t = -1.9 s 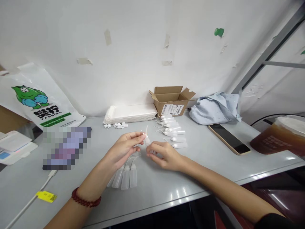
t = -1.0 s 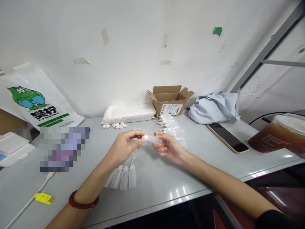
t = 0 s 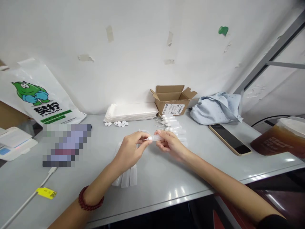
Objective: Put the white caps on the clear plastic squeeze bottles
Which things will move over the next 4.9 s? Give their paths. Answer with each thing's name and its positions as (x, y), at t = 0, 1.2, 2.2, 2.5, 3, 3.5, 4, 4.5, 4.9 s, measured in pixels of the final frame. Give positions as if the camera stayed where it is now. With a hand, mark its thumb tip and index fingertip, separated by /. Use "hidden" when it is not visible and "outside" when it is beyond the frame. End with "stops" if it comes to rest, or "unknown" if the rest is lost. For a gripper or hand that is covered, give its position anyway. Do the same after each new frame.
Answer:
clear plastic squeeze bottle: (157, 137) (158, 138) (155, 137) (155, 137) (157, 135) (156, 136) (159, 139) (176, 127) (179, 134)
white bottle cap: (150, 139) (151, 140) (149, 138) (149, 138) (152, 138) (150, 138) (152, 142) (169, 126) (173, 137)
left hand: (151, 140)/(152, 140) (154, 142)/(150, 143) (152, 136)/(151, 148) (151, 135)/(151, 146) (153, 139)/(152, 142) (152, 139)/(147, 151) (153, 143)/(153, 148) (137, 127)/(137, 129) (114, 122)/(115, 123)
right hand: (157, 130)/(156, 137) (159, 130)/(155, 138) (157, 133)/(155, 136) (157, 136)/(155, 135) (160, 131)/(156, 133) (160, 131)/(159, 139) (158, 135)/(157, 141) (175, 129)/(172, 128) (180, 137)/(175, 135)

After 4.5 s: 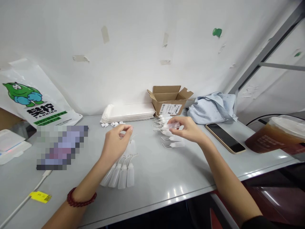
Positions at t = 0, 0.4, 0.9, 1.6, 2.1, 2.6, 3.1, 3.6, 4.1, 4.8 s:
clear plastic squeeze bottle: (173, 127) (176, 134) (175, 135) (173, 135) (177, 134) stops
white bottle cap: (166, 127) (171, 137) (169, 137) (169, 136) (169, 136) (169, 136) (169, 136) hidden hidden hidden
clear plastic squeeze bottle: (130, 176) (130, 176) (130, 176) (130, 176) (131, 175) (144, 154) (146, 143) (149, 139) (149, 141) (152, 139)
white bottle cap: (106, 125) (106, 125) (106, 125) (116, 128) (122, 130) (134, 133) (141, 136) (142, 138) (141, 140) (147, 137)
left hand: (134, 128)/(134, 129) (111, 122)/(113, 124) (107, 128)/(108, 123) (112, 130)/(116, 127) (123, 131)/(125, 131) (137, 134)/(138, 131) (143, 137)/(144, 134) (144, 138)/(144, 140) (146, 143)/(144, 140) (148, 140)/(149, 141)
right hand: (172, 129)/(169, 128) (177, 137)/(172, 135) (179, 138)/(174, 135) (166, 140)/(163, 133) (138, 199)/(128, 180) (142, 166)/(143, 163) (149, 151)/(146, 153) (152, 142)/(152, 142) (151, 140)/(151, 139) (153, 135)/(153, 138)

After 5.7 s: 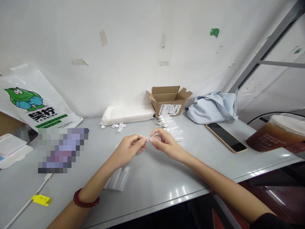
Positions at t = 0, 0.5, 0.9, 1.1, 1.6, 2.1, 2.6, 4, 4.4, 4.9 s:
clear plastic squeeze bottle: (151, 139) (150, 138) (151, 138) (152, 138) (150, 138) (152, 140) (170, 116) (169, 124) stops
white bottle cap: (145, 139) (144, 138) (145, 138) (146, 139) (144, 138) (146, 142) (162, 118) (163, 126) stops
clear plastic squeeze bottle: (132, 149) (132, 149) (132, 149) (132, 149) (132, 149) (132, 149) (132, 149) (132, 149) (132, 146) (139, 141)
left hand: (147, 138)/(146, 147) (143, 134)/(143, 147) (147, 140)/(146, 145) (148, 143)/(148, 141) (146, 136)/(145, 149) (149, 142)/(142, 154) (128, 132)/(129, 133) (117, 136)/(124, 134) (119, 135)/(125, 135) (127, 134)/(128, 135)
right hand: (150, 139)/(151, 138) (153, 141)/(149, 135) (153, 139)/(151, 139) (154, 135)/(154, 140) (152, 139)/(149, 137) (154, 136)/(156, 142) (174, 113)/(172, 114) (145, 150)/(140, 142) (137, 159)/(133, 149) (143, 149)/(138, 149)

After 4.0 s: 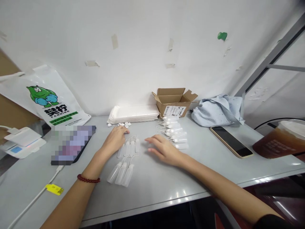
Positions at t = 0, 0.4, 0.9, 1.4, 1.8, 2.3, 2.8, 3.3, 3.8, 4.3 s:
clear plastic squeeze bottle: (137, 146) (138, 144) (145, 140) (149, 133) (146, 135) (149, 137) (151, 136) (152, 138) (153, 137) (154, 137)
white bottle cap: hidden hidden (127, 132) (133, 129) (140, 130) (144, 133) (145, 134) (146, 138) stops
left hand: (122, 134)/(129, 133) (124, 133)/(130, 134) (132, 132)/(133, 134) (138, 128)/(136, 129) (141, 128)/(142, 129) (143, 132)/(145, 132) (146, 134)/(145, 135) (146, 134)/(147, 138) (150, 138)/(146, 147) (149, 137)/(147, 141)
right hand: (149, 149)/(145, 141) (141, 157)/(137, 148) (147, 148)/(142, 148) (154, 141)/(147, 140) (154, 144)/(148, 146) (158, 143)/(153, 144) (155, 139)/(155, 137) (157, 135)/(153, 139) (158, 133)/(155, 138) (156, 136)/(156, 136)

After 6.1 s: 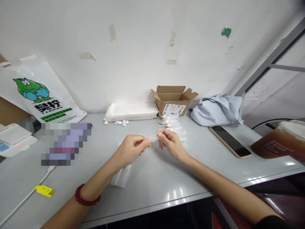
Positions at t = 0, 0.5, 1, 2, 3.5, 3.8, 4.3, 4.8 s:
clear plastic squeeze bottle: (153, 139) (155, 139) (167, 119) (170, 116) (173, 117) stops
white bottle cap: (147, 141) (149, 142) (161, 120) (164, 117) stops
clear plastic squeeze bottle: hidden hidden (130, 147) (130, 147) (139, 141) (144, 138) (146, 138) (147, 139)
white bottle cap: (106, 123) (106, 123) (106, 123) hidden (132, 128) (132, 129) (138, 131) (142, 132)
left hand: (152, 140)/(148, 152) (152, 143)/(144, 153) (128, 128)/(128, 132) (108, 128)/(110, 126) (135, 130)/(133, 125) (136, 131)/(134, 126) (139, 130)/(139, 129) (143, 133)/(143, 131)
right hand: (158, 133)/(157, 138) (157, 132)/(158, 140) (171, 120)/(169, 118) (178, 115)/(172, 114) (137, 157)/(137, 148) (144, 147)/(142, 145) (146, 147)/(142, 148) (150, 150)/(151, 150)

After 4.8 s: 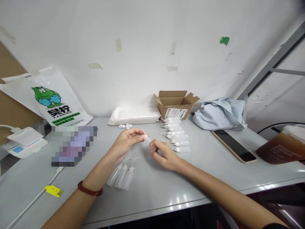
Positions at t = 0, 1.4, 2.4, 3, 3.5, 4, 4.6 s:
clear plastic squeeze bottle: (150, 142) (155, 141) (155, 142) (156, 143) (153, 139) (157, 138) (157, 139)
white bottle cap: (145, 136) (148, 139) (149, 140) (150, 142) (148, 139) (151, 138) (151, 140)
left hand: (146, 137)/(146, 134) (151, 140)/(146, 138) (151, 137)/(149, 149) (153, 142)/(150, 150) (150, 135)/(151, 147) (153, 140)/(154, 144) (153, 141)/(152, 145)
right hand: (153, 153)/(153, 154) (158, 142)/(160, 139) (158, 142)/(161, 140) (159, 142)/(162, 141) (159, 138)/(157, 135) (161, 135)/(157, 137) (160, 136)/(158, 139)

